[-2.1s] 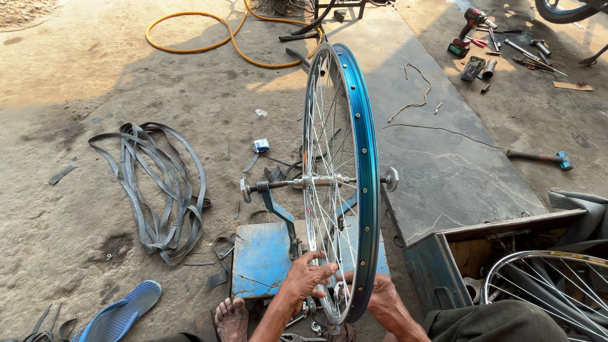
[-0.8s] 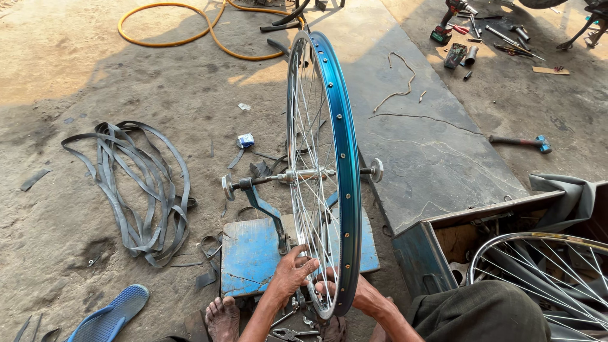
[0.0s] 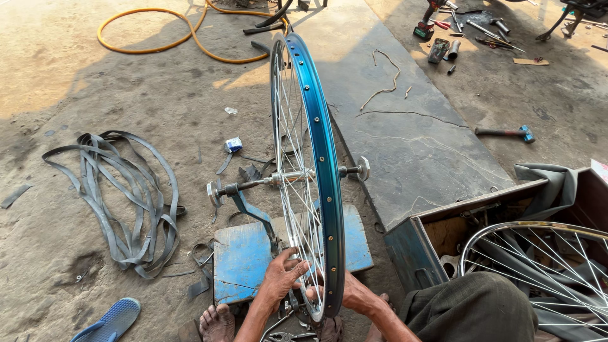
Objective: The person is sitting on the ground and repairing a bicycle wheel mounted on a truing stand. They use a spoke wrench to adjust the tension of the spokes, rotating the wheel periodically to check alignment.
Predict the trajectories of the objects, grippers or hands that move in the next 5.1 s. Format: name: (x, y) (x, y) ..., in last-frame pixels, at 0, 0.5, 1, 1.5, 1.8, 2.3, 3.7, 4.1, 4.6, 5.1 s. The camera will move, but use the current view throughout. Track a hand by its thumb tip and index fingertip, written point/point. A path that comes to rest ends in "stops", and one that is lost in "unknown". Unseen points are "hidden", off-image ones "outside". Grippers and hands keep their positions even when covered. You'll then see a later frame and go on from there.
blue-rimmed bicycle wheel: (304, 176) (304, 176) (302, 176) (304, 175) (301, 176) (318, 157) (321, 155) (311, 157) (310, 157) (292, 165)
round metal spoke wrench: hidden hidden hidden hidden hidden (332, 256) (334, 244) (333, 245) stops
left hand: (308, 264)/(295, 250) (309, 264)/(297, 251) (308, 262)/(294, 251) (311, 265)/(294, 250) (309, 267)/(292, 252) (319, 255)/(305, 235) (315, 235)/(301, 227) (297, 218)/(294, 211) (300, 218)/(295, 211) (297, 211)/(288, 187)
right hand: (315, 289)/(315, 281) (307, 289)/(313, 284) (311, 292)/(317, 283) (321, 294)/(325, 293) (320, 288)/(322, 292) (338, 252)/(338, 250) (339, 241)/(340, 237) (337, 242)/(337, 239) stops

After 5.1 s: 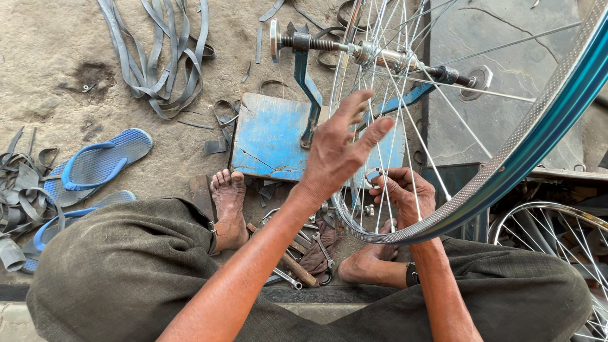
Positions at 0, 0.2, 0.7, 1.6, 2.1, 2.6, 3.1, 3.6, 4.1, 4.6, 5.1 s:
round metal spoke wrench: (374, 178) (370, 181) (361, 190) (347, 199) (347, 200) (347, 201) (346, 202) (353, 208) (363, 200) (377, 191) (376, 195)
left hand: (386, 128)/(368, 93) (417, 156)/(410, 99) (358, 165)/(341, 136) (361, 180)/(350, 146) (359, 181)/(349, 144) (359, 183)/(349, 144) (359, 183)/(349, 145) (357, 184)/(350, 146) (354, 173)/(341, 133) (352, 167)/(340, 130) (346, 156)/(336, 123)
right hand: (384, 179)/(383, 174) (385, 177)/(383, 175) (368, 188)/(366, 181) (353, 197)/(347, 192) (351, 202)/(347, 189) (350, 200)/(349, 189) (346, 202)/(352, 190) (355, 213)/(358, 202) (368, 202)/(371, 197) (386, 192)/(387, 186) (385, 195)/(387, 190)

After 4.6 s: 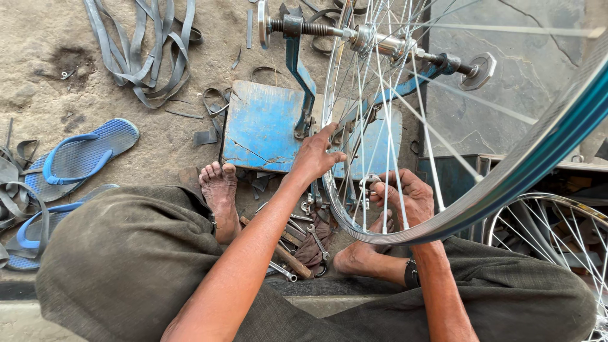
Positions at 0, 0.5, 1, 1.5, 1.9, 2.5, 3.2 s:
left hand: (345, 160)/(333, 123) (338, 149)/(329, 116) (357, 182)/(342, 156) (362, 183)/(345, 161) (387, 153)/(367, 173) (384, 151)/(376, 157) (355, 158)/(344, 137)

